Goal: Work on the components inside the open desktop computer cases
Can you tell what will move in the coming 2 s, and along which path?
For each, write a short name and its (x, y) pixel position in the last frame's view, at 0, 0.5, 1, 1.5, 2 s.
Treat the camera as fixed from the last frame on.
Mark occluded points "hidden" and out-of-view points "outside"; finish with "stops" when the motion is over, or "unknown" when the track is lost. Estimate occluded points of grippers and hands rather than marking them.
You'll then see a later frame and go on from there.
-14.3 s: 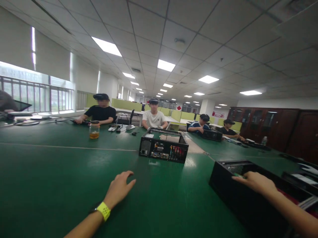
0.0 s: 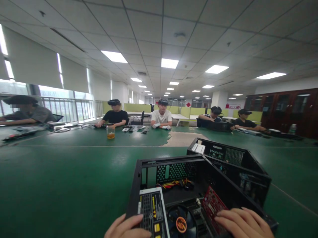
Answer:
black computer case with red card and yellow-labelled power supply: (189, 198) (187, 194) (177, 157) (172, 137) (172, 137)
black computer case with teal cooler: (231, 165) (231, 165) (231, 165) (212, 145) (214, 150)

